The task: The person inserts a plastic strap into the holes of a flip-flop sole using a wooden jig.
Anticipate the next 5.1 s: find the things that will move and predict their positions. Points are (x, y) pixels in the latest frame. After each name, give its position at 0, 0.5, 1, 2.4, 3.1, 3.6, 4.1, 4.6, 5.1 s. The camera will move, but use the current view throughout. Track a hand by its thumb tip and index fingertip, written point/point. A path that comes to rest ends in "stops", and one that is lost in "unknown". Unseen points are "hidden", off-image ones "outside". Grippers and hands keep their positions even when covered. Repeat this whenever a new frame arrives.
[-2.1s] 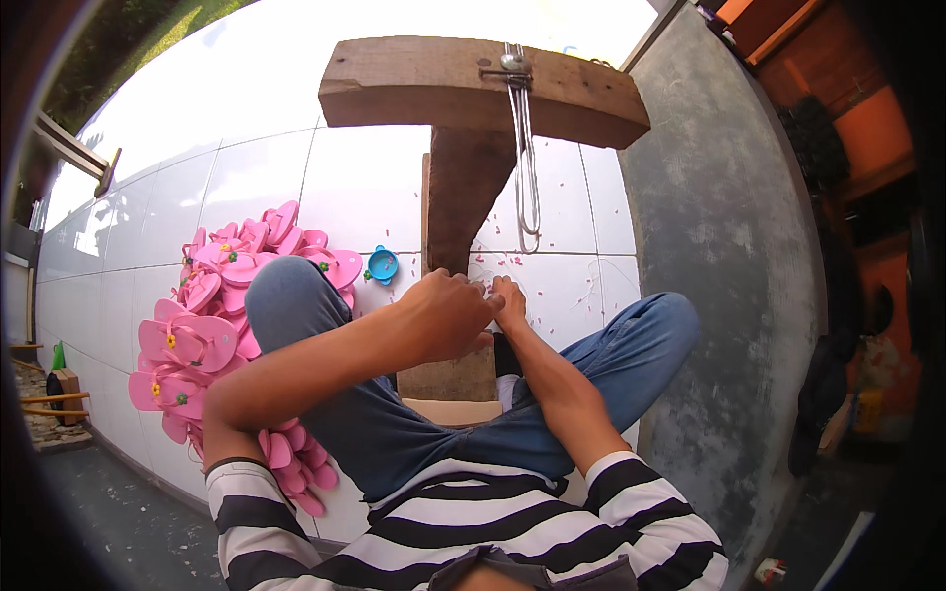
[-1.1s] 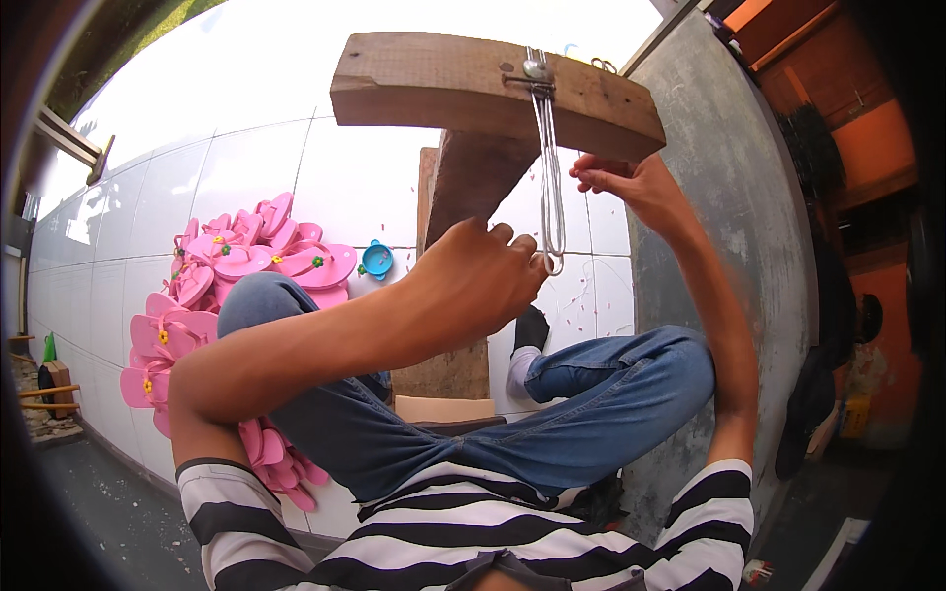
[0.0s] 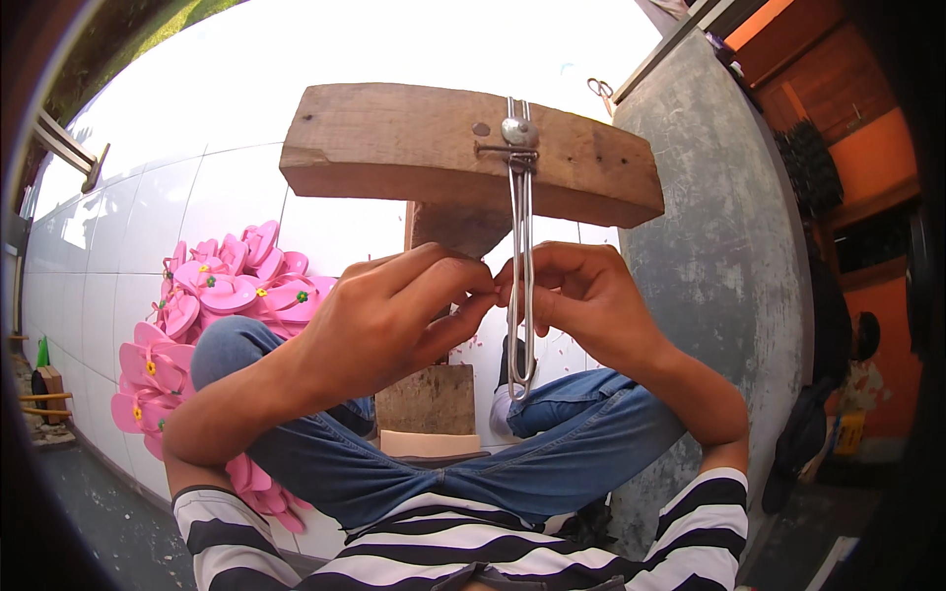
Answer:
left hand: (483, 312)/(483, 285) (487, 318)/(480, 299) (485, 324)/(482, 303) (486, 319)/(489, 298) (442, 347)/(440, 314) (440, 354)/(439, 319) (435, 351)/(432, 319) (453, 325)/(455, 293) (484, 323)/(485, 300)
right hand: (508, 296)/(493, 286) (515, 309)/(503, 293) (512, 315)/(493, 307) (502, 309)/(496, 292) (486, 305)/(486, 304) (471, 317)/(474, 310) (463, 324)/(462, 315) (493, 295)/(487, 286) (501, 309)/(512, 289)

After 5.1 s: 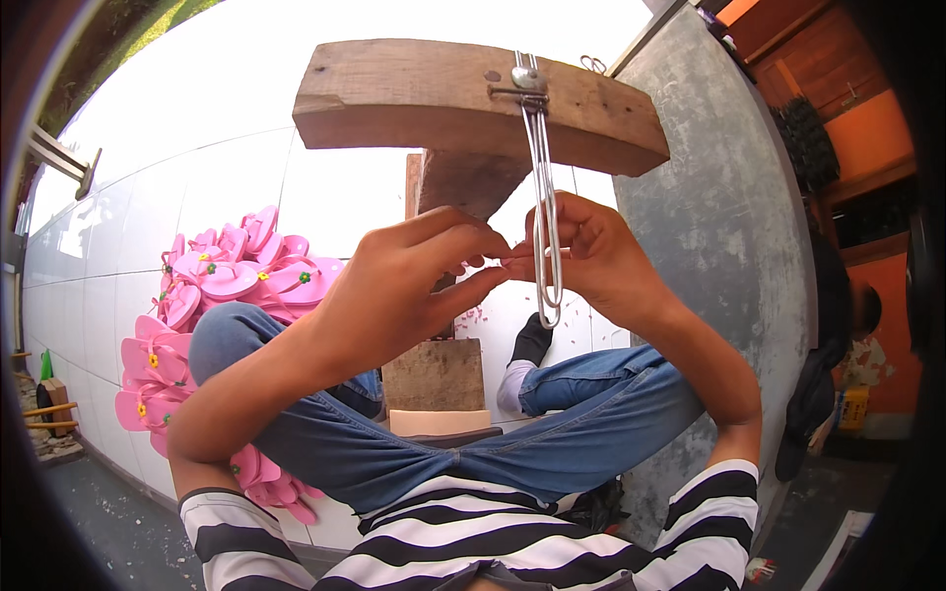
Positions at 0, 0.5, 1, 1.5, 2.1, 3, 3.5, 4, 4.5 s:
left hand: (496, 280)/(496, 256) (483, 282)/(493, 256) (475, 268)/(486, 249) (483, 270)/(485, 253) (486, 276)/(483, 258) (488, 281)/(495, 266) (497, 295)/(497, 293) (497, 291)/(501, 269) (484, 288)/(494, 268)
right hand: (512, 266)/(522, 247) (514, 266)/(510, 244) (513, 270)/(494, 252) (513, 264)/(503, 264) (512, 280)/(507, 262) (518, 287)/(524, 263) (517, 291)/(528, 285) (523, 296)/(523, 278) (517, 294)/(514, 277)

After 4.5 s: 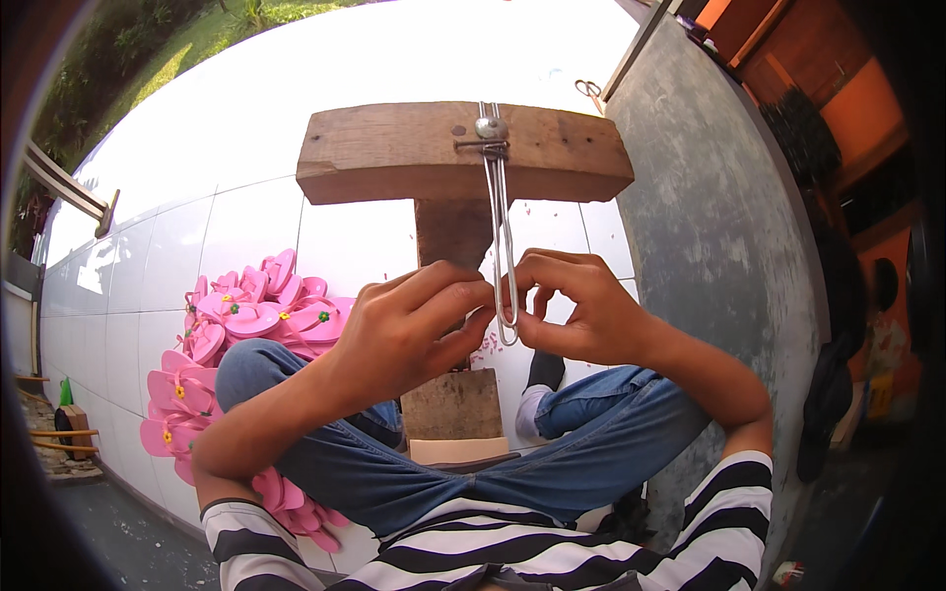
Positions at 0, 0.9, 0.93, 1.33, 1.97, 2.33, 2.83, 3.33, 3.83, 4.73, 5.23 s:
left hand: (481, 318)/(486, 299) (485, 327)/(483, 315) (485, 327)/(482, 313) (482, 331)/(485, 318) (484, 342)/(484, 334) (482, 336)/(481, 320) (483, 337)/(487, 319) (483, 334)/(486, 319) (483, 337)/(484, 319) (484, 344)/(481, 326) (478, 342)/(485, 319)
right hand: (511, 322)/(508, 306) (509, 324)/(513, 313) (508, 324)/(512, 312) (513, 338)/(507, 326) (519, 337)/(510, 328) (514, 342)/(507, 326) (521, 340)/(507, 324) (511, 334)/(508, 317) (518, 336)/(507, 320) (512, 341)/(510, 323) (519, 346)/(506, 328)

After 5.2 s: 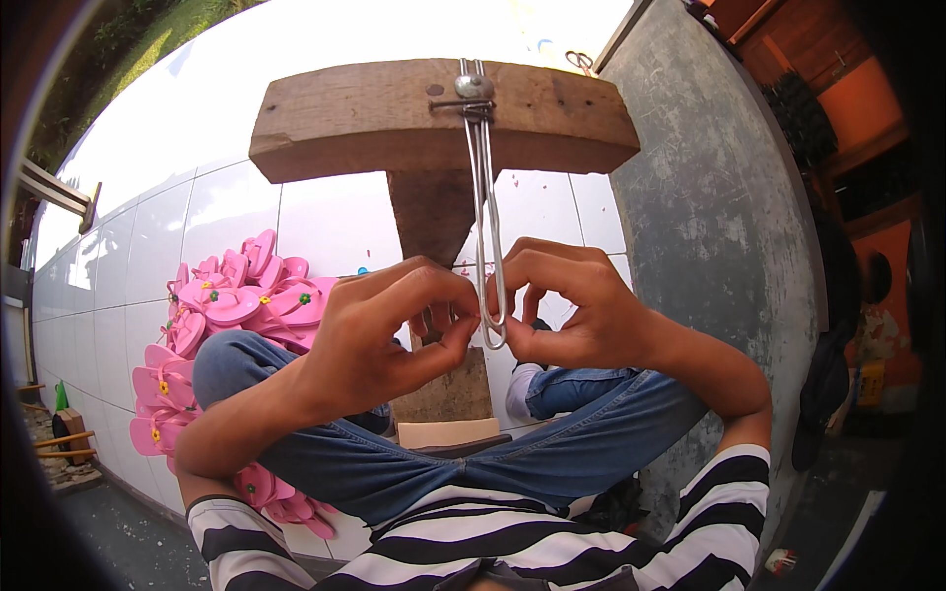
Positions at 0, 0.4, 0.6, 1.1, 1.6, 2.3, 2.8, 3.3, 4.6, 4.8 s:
left hand: (464, 327)/(471, 304) (467, 324)/(472, 303) (458, 322)/(467, 300) (456, 314)/(468, 292) (471, 320)/(474, 298) (466, 322)/(472, 303) (462, 331)/(468, 313) (460, 323)/(462, 304) (459, 317)/(452, 298) (458, 314)/(452, 298)
right hand: (509, 331)/(495, 312) (502, 330)/(496, 315) (501, 324)/(491, 312) (501, 307)/(489, 290) (501, 320)/(495, 301) (497, 322)/(494, 304) (492, 333)/(492, 312) (488, 323)/(492, 303) (481, 321)/(477, 299) (482, 318)/(476, 296)

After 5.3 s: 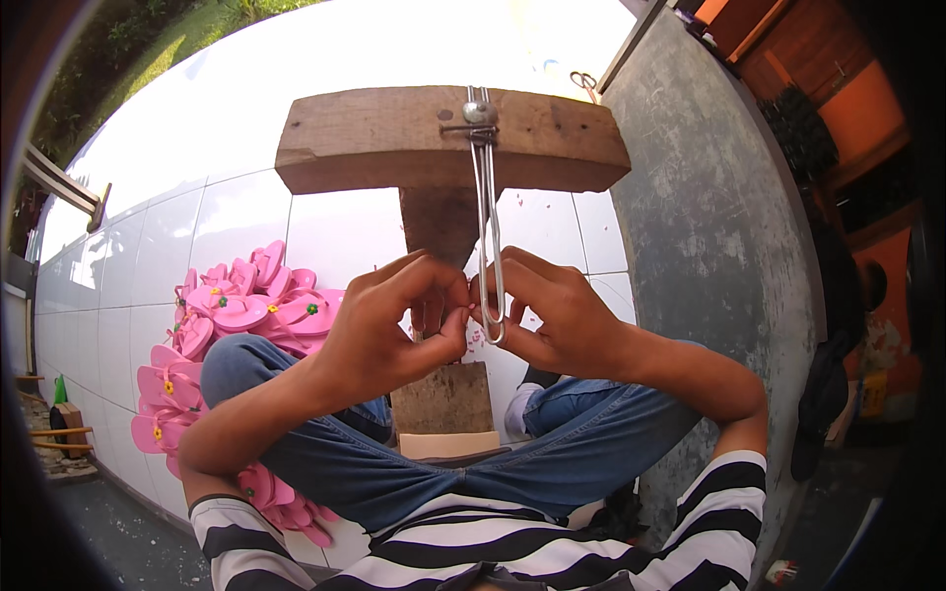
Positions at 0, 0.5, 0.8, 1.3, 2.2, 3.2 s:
left hand: (460, 318)/(457, 300) (463, 332)/(458, 312) (468, 340)/(472, 336) (474, 368)/(478, 353) (465, 370)/(463, 347) (450, 411)/(451, 393)
right hand: (479, 322)/(485, 302) (484, 332)/(490, 310) (503, 302)/(513, 286) (500, 304)/(512, 294) (585, 249)/(580, 250) (562, 279)/(559, 260)

